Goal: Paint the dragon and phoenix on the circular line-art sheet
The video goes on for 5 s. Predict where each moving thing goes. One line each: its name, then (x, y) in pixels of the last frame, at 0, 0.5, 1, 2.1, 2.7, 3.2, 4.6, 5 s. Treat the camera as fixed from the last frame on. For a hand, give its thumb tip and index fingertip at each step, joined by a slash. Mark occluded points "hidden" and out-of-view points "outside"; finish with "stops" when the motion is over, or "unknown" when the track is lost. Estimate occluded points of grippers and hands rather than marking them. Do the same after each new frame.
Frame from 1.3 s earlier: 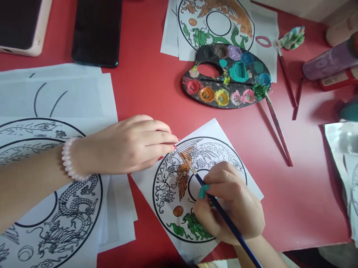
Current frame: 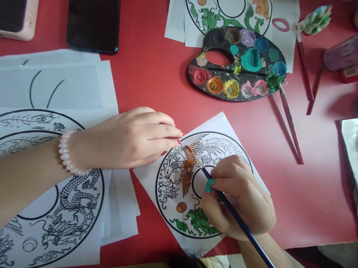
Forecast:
blue-handled paintbrush: (232, 209) (230, 211) (230, 211) (229, 212) (236, 208) (235, 207) (245, 205) (232, 209)
right hand: (211, 182)/(216, 200) (209, 185)/(214, 203) (211, 186)/(216, 206) (208, 183)/(214, 204) (213, 181)/(221, 196) (213, 180)/(221, 196) (222, 175)/(231, 188) (211, 180)/(217, 202)

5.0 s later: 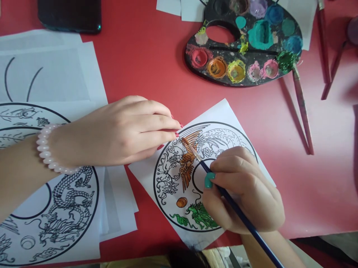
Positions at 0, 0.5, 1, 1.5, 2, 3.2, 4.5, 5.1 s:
blue-handled paintbrush: (235, 207) (234, 208) (233, 208) (233, 208) (243, 204) (261, 198) (237, 203) (236, 202)
right hand: (212, 175)/(219, 199) (210, 177)/(218, 198) (209, 178)/(217, 201) (208, 177)/(215, 199) (217, 173)/(223, 188) (231, 165)/(242, 176) (213, 174)/(218, 194) (211, 174)/(219, 195)

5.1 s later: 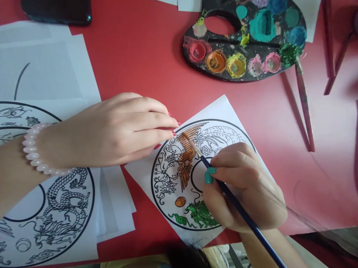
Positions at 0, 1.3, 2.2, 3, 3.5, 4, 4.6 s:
blue-handled paintbrush: (236, 203) (239, 200) (233, 202) (245, 198) (257, 196) (258, 197) (253, 199)
right hand: (210, 174)/(218, 196) (212, 169)/(218, 188) (210, 170)/(214, 183) (217, 164)/(223, 176) (228, 160)/(234, 171) (226, 164)/(236, 171) (222, 165)/(231, 174)

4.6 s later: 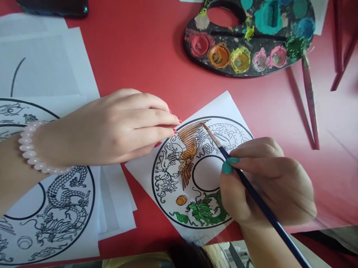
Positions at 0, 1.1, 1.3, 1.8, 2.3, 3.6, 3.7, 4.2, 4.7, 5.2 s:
blue-handled paintbrush: (257, 198) (233, 204) (235, 202) (231, 203) (232, 205) hidden outside (296, 128) hidden (279, 239)
left hand: (160, 140)/(176, 141) (161, 141)/(170, 141) (160, 141)/(169, 140) (159, 141)/(171, 140) (161, 140)/(171, 141) (158, 139)/(172, 135) (159, 140)/(172, 136) (160, 140)/(171, 133) (159, 139)/(171, 135) (158, 139)/(170, 136)
right hand: (225, 163)/(235, 172) (206, 175)/(213, 192) (210, 173)/(216, 189) (206, 176)/(212, 194) (208, 178)/(215, 197) (256, 137)/(283, 137) (261, 116)/(281, 113) (254, 84)/(263, 87) (235, 180)/(261, 207) (218, 180)/(230, 204)

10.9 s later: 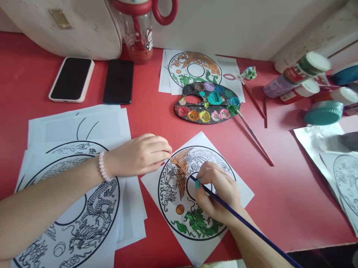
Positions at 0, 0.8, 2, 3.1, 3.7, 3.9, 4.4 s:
blue-handled paintbrush: (235, 214) (243, 220) (230, 202) (237, 204) (236, 205) (229, 200) (231, 202)
right hand: (203, 183)/(208, 194) (206, 187)/(215, 199) (208, 189)/(217, 197) (206, 191)/(214, 198) (206, 192)/(214, 199) (205, 189)/(213, 195) (203, 193)/(211, 198)

